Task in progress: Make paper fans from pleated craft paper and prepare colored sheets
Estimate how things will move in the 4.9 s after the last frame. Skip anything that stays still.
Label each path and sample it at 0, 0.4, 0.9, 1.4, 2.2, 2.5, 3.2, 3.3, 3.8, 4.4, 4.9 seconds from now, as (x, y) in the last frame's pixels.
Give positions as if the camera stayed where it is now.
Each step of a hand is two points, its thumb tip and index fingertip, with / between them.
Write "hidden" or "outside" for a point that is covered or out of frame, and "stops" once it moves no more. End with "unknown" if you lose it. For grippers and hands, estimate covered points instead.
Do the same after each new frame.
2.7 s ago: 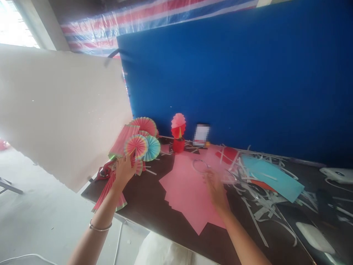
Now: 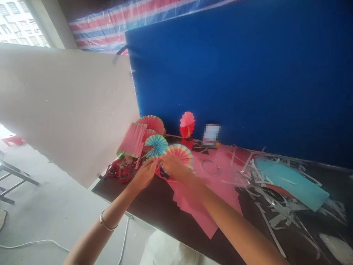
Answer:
round pink paper fan with rainbow rim: (178, 159) (178, 162) (180, 163) (146, 139) (137, 140) stops
round blue paper fan: (156, 146) (156, 146) (156, 146) (156, 146) (156, 146) (156, 146) (158, 146) (158, 146) (169, 149) (205, 180) (207, 185)
left hand: (152, 169)/(161, 160) (151, 167)/(158, 163) (153, 168)/(159, 163) (132, 162)/(135, 153) (130, 159)/(129, 151) (156, 168)/(157, 158) (147, 154)/(147, 154) (146, 155)/(147, 156) (154, 156)/(157, 154) (181, 172)/(186, 169) (181, 177)/(185, 177)
right hand: (165, 162)/(160, 164) (165, 164)/(164, 164) (166, 164)/(165, 167) (185, 179)/(179, 170) (225, 209)/(220, 201) (233, 222)/(229, 213) (235, 220)/(229, 212) (234, 220)/(229, 212) (229, 215)/(223, 206) (216, 175)/(211, 174) (217, 175)/(211, 174)

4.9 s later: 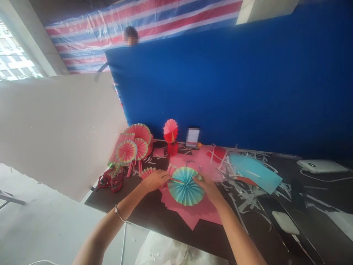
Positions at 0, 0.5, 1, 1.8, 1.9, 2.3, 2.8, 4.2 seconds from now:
round blue paper fan: (186, 185) (183, 179) (190, 182) (188, 184) (187, 185) (187, 194) (180, 184) (132, 131)
left hand: (167, 180)/(170, 180) (166, 181)/(171, 180) (170, 182)/(175, 180) (163, 182)/(169, 182) (162, 183)/(168, 182) (169, 186)/(168, 185) (163, 183)/(166, 183) (145, 169)/(146, 162)
right hand: (193, 176)/(190, 175) (185, 179)/(182, 172) (178, 180)/(176, 180) (179, 181)/(173, 180) (178, 182)/(174, 180) (176, 185)/(168, 179) (179, 179)/(177, 175) (212, 209)/(209, 204)

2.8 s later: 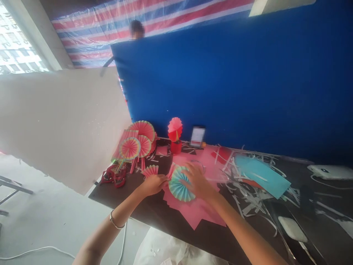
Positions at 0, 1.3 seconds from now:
round blue paper fan: (184, 183) (136, 128)
left hand: (166, 181)/(168, 182) (148, 166)/(150, 160)
right hand: (182, 178)/(181, 174) (215, 210)/(212, 205)

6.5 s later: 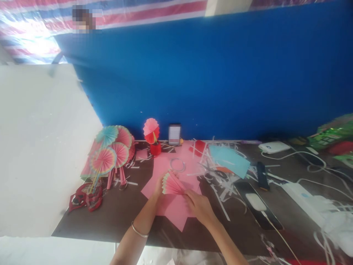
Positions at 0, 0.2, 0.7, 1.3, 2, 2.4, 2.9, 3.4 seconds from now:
pink pleated paper fan piece with green edge: (173, 185) (174, 184) (176, 180) (174, 175) (175, 179) (175, 178) (171, 176) (171, 176)
right hand: (186, 194)/(183, 196) (187, 193)/(184, 193) (189, 190)/(186, 191) (185, 191)/(183, 188) (184, 190)/(185, 183) (182, 188)/(182, 181) (181, 185)/(177, 182) (177, 183)/(172, 175)

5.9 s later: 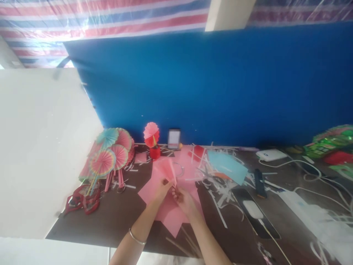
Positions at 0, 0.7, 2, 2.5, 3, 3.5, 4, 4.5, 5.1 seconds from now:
pink pleated paper fan piece with green edge: (167, 170) (180, 174) (193, 188) (188, 194) (186, 196) (186, 197) (185, 195) stops
left hand: (174, 181)/(171, 184) (181, 189)/(181, 182) (175, 186)/(174, 174) (174, 183)/(175, 181) (172, 184)/(174, 182) stops
right hand: (177, 186)/(174, 187) (185, 184)/(185, 179) (205, 191)/(202, 190) (199, 195)/(196, 194) (198, 196)/(195, 196) (197, 200)/(193, 198) (197, 202)/(193, 198) (197, 201)/(192, 199) (195, 198)/(193, 192)

